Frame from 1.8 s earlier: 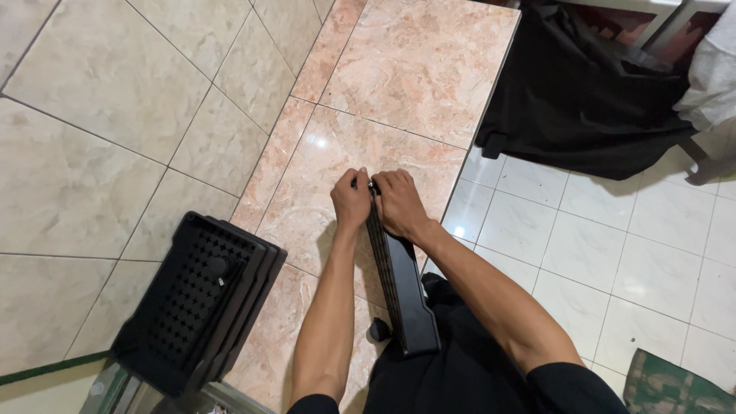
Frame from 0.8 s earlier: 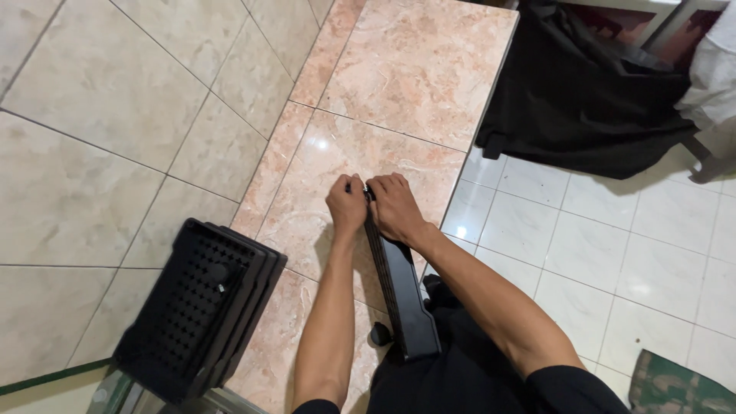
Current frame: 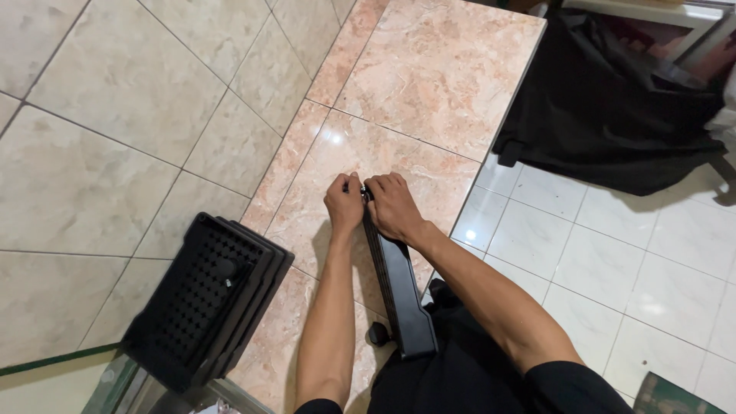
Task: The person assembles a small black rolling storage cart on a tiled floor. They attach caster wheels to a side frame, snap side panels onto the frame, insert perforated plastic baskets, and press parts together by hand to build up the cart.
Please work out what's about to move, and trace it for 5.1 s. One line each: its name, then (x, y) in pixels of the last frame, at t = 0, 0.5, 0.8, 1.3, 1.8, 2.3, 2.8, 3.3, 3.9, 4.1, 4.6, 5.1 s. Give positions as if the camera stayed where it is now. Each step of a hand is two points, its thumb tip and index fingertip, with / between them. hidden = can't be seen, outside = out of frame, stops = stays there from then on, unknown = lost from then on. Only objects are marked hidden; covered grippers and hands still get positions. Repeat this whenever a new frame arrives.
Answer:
black perforated plastic basket with casters: (396, 276) (391, 269) (395, 259) (396, 254) (386, 252) (383, 253) (386, 247) (372, 232) (367, 192) (350, 186) (313, 178) (334, 158)
black caster wheel: (351, 186) (341, 184) (338, 178) (336, 177) (329, 177) (324, 176) (331, 172) (341, 151) (406, 122) (405, 130) (386, 168) (391, 188)
left hand: (354, 172)/(355, 186) (348, 171)/(350, 183) (343, 164)/(346, 177) (342, 162)/(343, 175) (331, 159)/(331, 170) (326, 160)/(329, 172) (356, 200)/(328, 188) (393, 228)/(356, 188) (373, 216)/(384, 156) (347, 199)/(361, 162) (345, 167)/(301, 177) (353, 159)/(313, 143)
right hand: (372, 203)/(366, 183) (362, 199)/(355, 179) (362, 191)/(353, 172) (358, 188)/(349, 170) (349, 187)/(342, 168) (348, 188)/(342, 171) (345, 179)/(337, 155) (351, 166)/(340, 135) (401, 136)/(408, 101) (397, 141)/(402, 115) (371, 166)/(389, 164) (372, 194)/(396, 189)

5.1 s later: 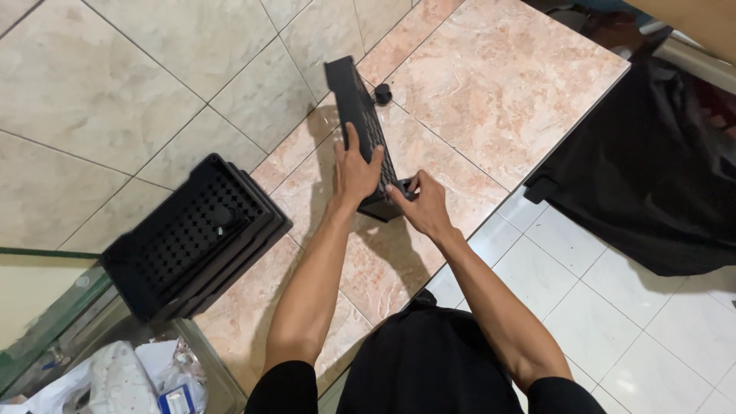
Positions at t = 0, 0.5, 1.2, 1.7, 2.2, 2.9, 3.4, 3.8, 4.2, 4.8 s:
black perforated plastic basket with casters: (362, 140) (374, 135) (375, 135) (378, 135) (380, 134) (382, 134) (381, 134) (381, 133) (380, 133) (375, 131)
black caster wheel: (411, 189) (410, 194) (405, 196) (404, 200) (403, 199) (401, 202) (402, 200) (402, 201) (400, 201) (398, 195)
left hand: (382, 147)/(346, 118) (383, 150)/(373, 127) (384, 147)/(373, 123) (387, 149)/(377, 127) (393, 151)/(375, 123) (391, 152)/(377, 119) stops
right hand: (389, 189)/(415, 192) (397, 183)/(398, 189) (397, 181)/(399, 194) (402, 184)/(400, 197) (402, 183)/(398, 196) (401, 187)/(399, 199) (402, 185)/(399, 197) (402, 186)/(401, 198) (399, 189)/(400, 194) (397, 182)/(396, 190)

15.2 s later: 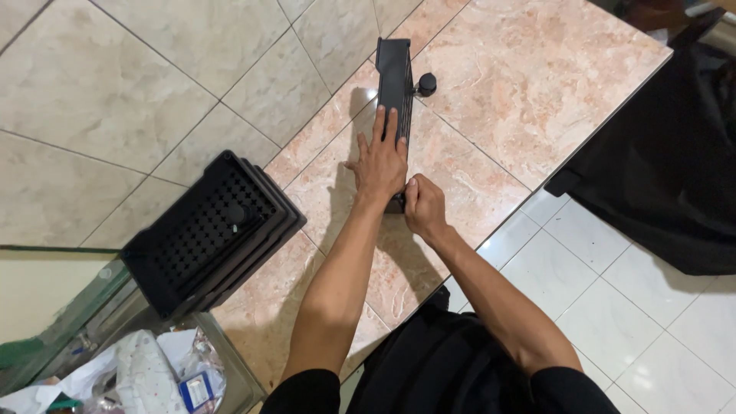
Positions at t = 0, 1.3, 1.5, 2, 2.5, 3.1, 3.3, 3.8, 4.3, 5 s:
black perforated plastic basket with casters: (396, 124) (390, 122) (387, 121) (386, 121) (385, 121) (383, 121) (383, 122) (382, 124) (366, 133) (382, 155)
black caster wheel: (409, 197) (410, 192) (409, 189) (407, 188) (406, 188) (406, 187) (408, 186) (411, 196) (375, 189) (347, 234)
left hand: (402, 140)/(392, 111) (400, 139)/(388, 108) (398, 137)/(386, 108) (397, 137)/(385, 107) (396, 136)/(384, 107) (396, 127)/(383, 96) (395, 133)/(381, 104) (398, 143)/(361, 110) (359, 141)/(328, 116) (346, 166)/(346, 153)
right hand: (412, 178)/(410, 191) (409, 169)/(401, 192) (411, 169)/(407, 187) (409, 169)/(405, 185) (409, 170)/(406, 184) (408, 170)/(405, 181) (409, 165)/(405, 179) (417, 173)/(398, 177) (415, 194)/(414, 202) (425, 178)/(420, 158)

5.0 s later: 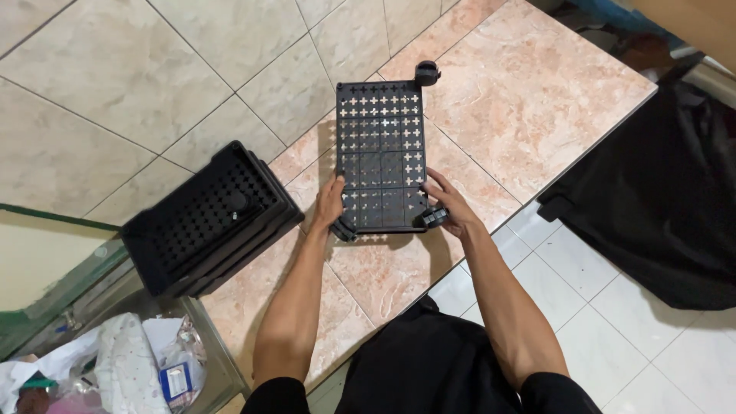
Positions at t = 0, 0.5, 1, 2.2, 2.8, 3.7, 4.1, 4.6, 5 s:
black perforated plastic basket with casters: (382, 158) (367, 156) (366, 170) (375, 172) (372, 154) (372, 160) (364, 168) (375, 160) (386, 145)
black caster wheel: (343, 230) (333, 247) (331, 243) (332, 234) (360, 258) (350, 249) (336, 257) (339, 256) (348, 220)
left hand: (347, 165)/(349, 154) (345, 187)/(351, 175) (332, 189)/(329, 180) (334, 195)/(335, 185) (345, 201)/(331, 181) (335, 192)/(324, 175) (327, 199)/(319, 181) (338, 198)/(328, 175) (354, 178)/(342, 154)
right hand: (421, 181)/(418, 165) (393, 193)/(408, 162) (409, 187)/(408, 171) (421, 173)/(416, 167) (406, 191)/(406, 175) (410, 197)/(414, 190) (407, 197)/(414, 188) (410, 202)/(421, 161) (415, 197)/(433, 161)

